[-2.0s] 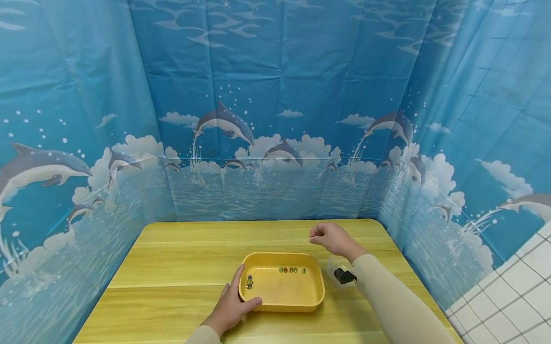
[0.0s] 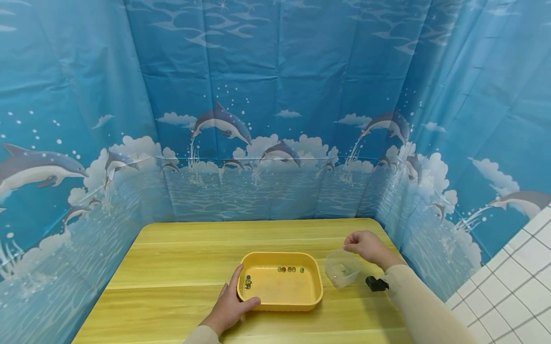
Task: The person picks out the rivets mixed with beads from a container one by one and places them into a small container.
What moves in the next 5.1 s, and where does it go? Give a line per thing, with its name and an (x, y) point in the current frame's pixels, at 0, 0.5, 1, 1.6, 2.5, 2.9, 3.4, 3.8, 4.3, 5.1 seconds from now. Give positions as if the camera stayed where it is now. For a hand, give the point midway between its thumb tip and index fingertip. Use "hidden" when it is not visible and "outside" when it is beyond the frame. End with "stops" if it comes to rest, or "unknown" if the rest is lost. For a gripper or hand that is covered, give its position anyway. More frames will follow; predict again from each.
right hand: (353, 248) (355, 251) (356, 252) (355, 253) (355, 255) (348, 253) (316, 251) (291, 253) (274, 260) (260, 276)

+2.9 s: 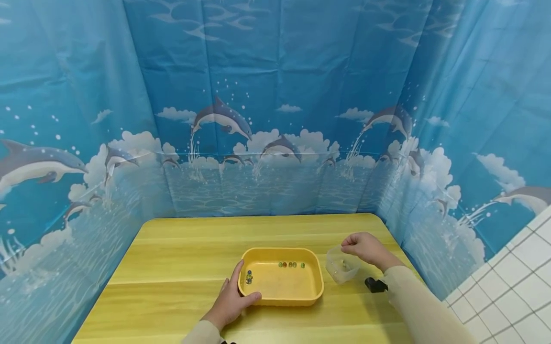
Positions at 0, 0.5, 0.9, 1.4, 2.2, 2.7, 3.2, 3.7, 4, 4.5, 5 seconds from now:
right hand: (349, 249) (317, 247) (292, 249) (274, 256) (261, 272) (260, 278) stops

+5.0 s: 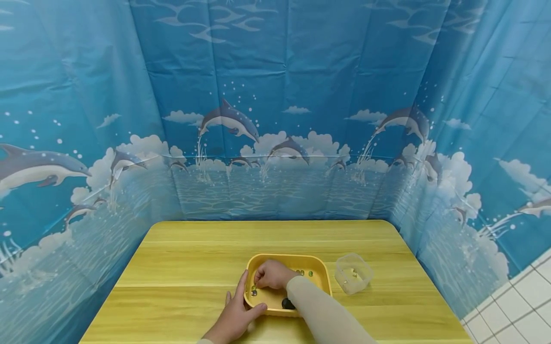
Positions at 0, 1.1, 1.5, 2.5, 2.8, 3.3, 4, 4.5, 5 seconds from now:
small gold rivet: hidden (254, 282) (254, 281) (255, 279) (257, 277) (261, 268) (280, 255) (294, 250) (308, 241)
right hand: (265, 286) (263, 283) (263, 282) (265, 279) (266, 278) (271, 271) (288, 257) (303, 249) (317, 241)

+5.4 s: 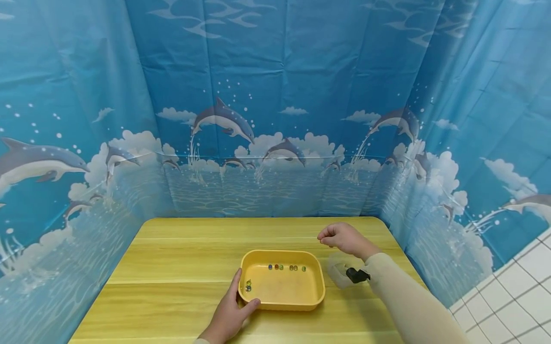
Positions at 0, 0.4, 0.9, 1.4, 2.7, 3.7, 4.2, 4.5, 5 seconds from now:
small gold rivet: (319, 240) (331, 241) (340, 246) (343, 251) (343, 252) hidden hidden hidden hidden
right hand: (328, 240) (340, 242) (350, 247) (353, 251) (352, 253) (300, 253) (276, 265) (270, 270) (262, 281)

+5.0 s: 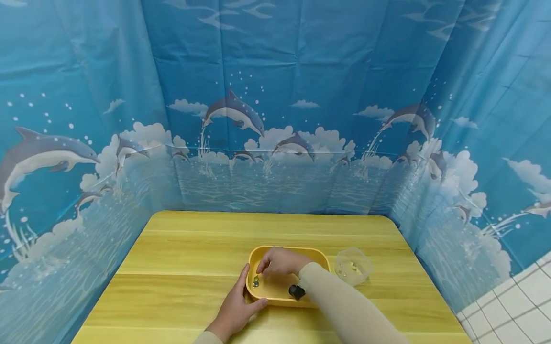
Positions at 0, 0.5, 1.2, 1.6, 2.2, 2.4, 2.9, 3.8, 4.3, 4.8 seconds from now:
small gold rivet: hidden hidden hidden hidden (257, 282) (257, 282) (258, 279) (259, 279) (261, 275) (278, 249)
right hand: (269, 275) (267, 283) (263, 287) (264, 288) (267, 283) (268, 282) (269, 281) (269, 280) (271, 275) (287, 250)

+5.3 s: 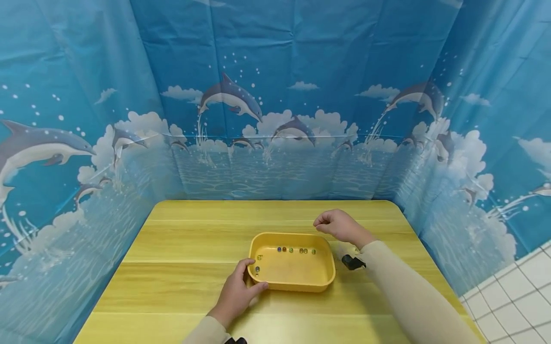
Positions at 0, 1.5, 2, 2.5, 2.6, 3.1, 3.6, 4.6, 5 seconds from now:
small gold rivet: (315, 226) (350, 239) hidden hidden hidden hidden hidden hidden hidden
right hand: (323, 227) (360, 240) (351, 232) (330, 231) (326, 232) (305, 242) (289, 244) (268, 256) (265, 259)

